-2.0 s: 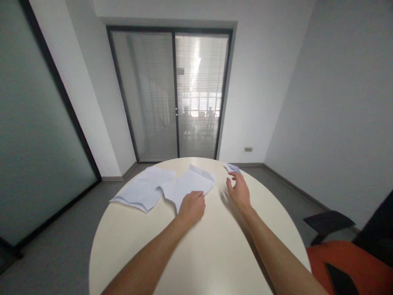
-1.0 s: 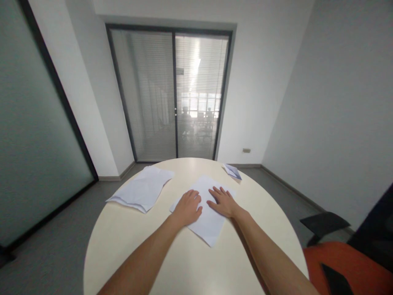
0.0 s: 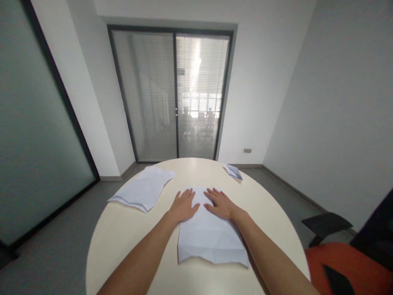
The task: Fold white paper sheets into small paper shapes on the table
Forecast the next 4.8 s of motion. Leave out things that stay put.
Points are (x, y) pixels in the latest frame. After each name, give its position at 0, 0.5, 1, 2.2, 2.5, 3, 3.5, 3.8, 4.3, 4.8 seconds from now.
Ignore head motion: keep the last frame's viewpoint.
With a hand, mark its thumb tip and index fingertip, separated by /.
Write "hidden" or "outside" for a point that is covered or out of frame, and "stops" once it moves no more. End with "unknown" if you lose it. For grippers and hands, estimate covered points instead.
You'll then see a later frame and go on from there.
white paper sheet: (209, 223) (212, 216) (205, 203) (206, 198) (201, 195) (201, 196) (204, 199) stops
left hand: (198, 204)/(196, 193) (210, 217)/(209, 200) (199, 203)/(196, 193) (205, 206)/(199, 193) (199, 203)/(196, 192) (199, 205)/(194, 192) (200, 207)/(195, 192) (200, 207)/(195, 190) (192, 195)/(193, 185) (189, 188)/(191, 187)
right hand: (205, 205)/(204, 192) (210, 199)/(215, 189) (205, 202)/(206, 191) (209, 196)/(210, 186) (200, 202)/(202, 191) (205, 201)/(209, 189) (210, 199)/(210, 191) (214, 195)/(212, 193) (215, 192)/(211, 192) (218, 195)/(217, 179)

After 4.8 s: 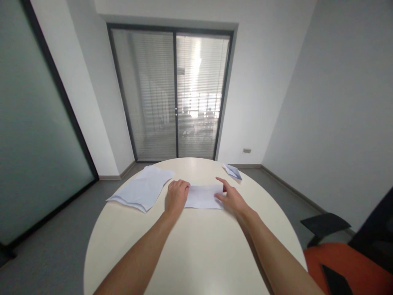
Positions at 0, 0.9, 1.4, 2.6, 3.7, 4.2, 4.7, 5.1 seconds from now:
white paper sheet: (203, 197) (199, 191) (203, 200) (200, 197) (201, 184) (203, 181) (200, 191) (201, 200)
left hand: (187, 187)/(190, 187) (184, 188)/(190, 185) (197, 202)/(196, 193) (207, 225)/(208, 200) (202, 195)/(205, 193) (197, 191)/(201, 186) (197, 192)/(194, 200) (201, 208)/(200, 202)
right hand: (217, 194)/(216, 178) (214, 198)/(207, 196) (213, 189)/(211, 187) (210, 197)/(207, 192) (204, 195)/(208, 176) (215, 189)/(210, 178) (213, 200)/(205, 197) (210, 195)/(207, 196)

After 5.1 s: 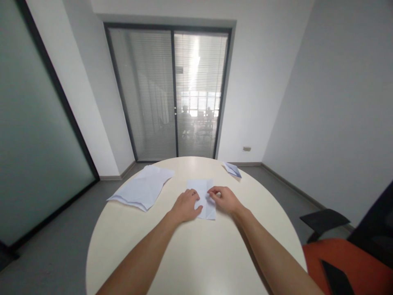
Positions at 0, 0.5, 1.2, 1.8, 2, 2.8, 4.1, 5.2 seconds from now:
white paper sheet: (201, 198) (202, 201) (203, 210) (203, 211) (203, 211) (202, 208) (199, 196) (199, 198)
left hand: (201, 206)/(200, 201) (203, 211)/(203, 200) (206, 220)/(207, 209) (206, 221)/(207, 209) (206, 221)/(208, 206) (201, 205)/(201, 194) (192, 197)/(190, 190) (196, 200)/(196, 195)
right hand: (210, 193)/(207, 194) (211, 192)/(211, 185) (209, 198)/(209, 179) (211, 196)/(208, 187) (214, 194)/(211, 182) (202, 200)/(199, 191) (205, 200)/(203, 192) (200, 202)/(197, 194)

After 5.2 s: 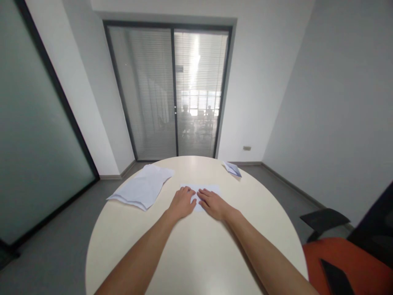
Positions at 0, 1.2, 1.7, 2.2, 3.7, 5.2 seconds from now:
white paper sheet: (199, 197) (199, 198) (200, 198) (200, 195) (196, 190) (198, 190)
left hand: (195, 200)/(196, 195) (188, 195)/(190, 190) (195, 198)/(194, 191) (198, 200)/(196, 192) (196, 200)/(196, 195) (197, 200)/(200, 198)
right hand: (200, 202)/(197, 193) (206, 198)/(209, 187) (205, 198)/(208, 188) (204, 199)/(208, 188) (207, 199)/(205, 196) (211, 195)/(205, 193)

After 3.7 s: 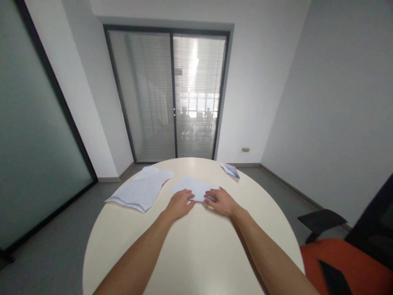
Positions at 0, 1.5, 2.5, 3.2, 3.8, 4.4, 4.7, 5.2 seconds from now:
left hand: (195, 202)/(195, 196) (195, 201)/(198, 199) (200, 207)/(202, 203) (202, 210)/(204, 206) (202, 210)/(205, 205) (199, 207)/(204, 201) stops
right hand: (205, 201)/(204, 197) (209, 197)/(204, 194) (206, 198)/(206, 192) (209, 196)/(211, 197) (210, 195)/(214, 199) (204, 205)/(206, 191) stops

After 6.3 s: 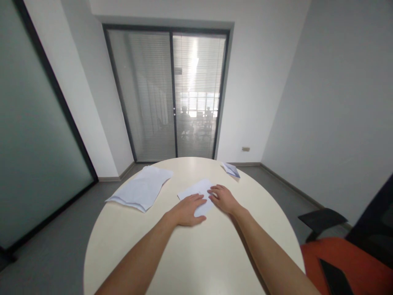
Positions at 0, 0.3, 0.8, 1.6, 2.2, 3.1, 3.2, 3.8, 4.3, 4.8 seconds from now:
left hand: (204, 219)/(207, 201) (204, 220)/(208, 203) (204, 218)/(206, 203) (196, 192)/(194, 196) (190, 197)/(193, 190) (200, 207)/(199, 194) (201, 207)/(199, 194) (199, 204)/(197, 194) (198, 206)/(199, 199) (200, 208)/(204, 201)
right hand: (210, 196)/(207, 192) (214, 193)/(210, 191) (210, 196)/(206, 194) (205, 202)/(208, 204) (206, 203)/(204, 198) (204, 207)/(199, 195) (203, 207)/(199, 194) (205, 204)/(201, 194) (210, 198)/(206, 197) (211, 197)/(207, 187)

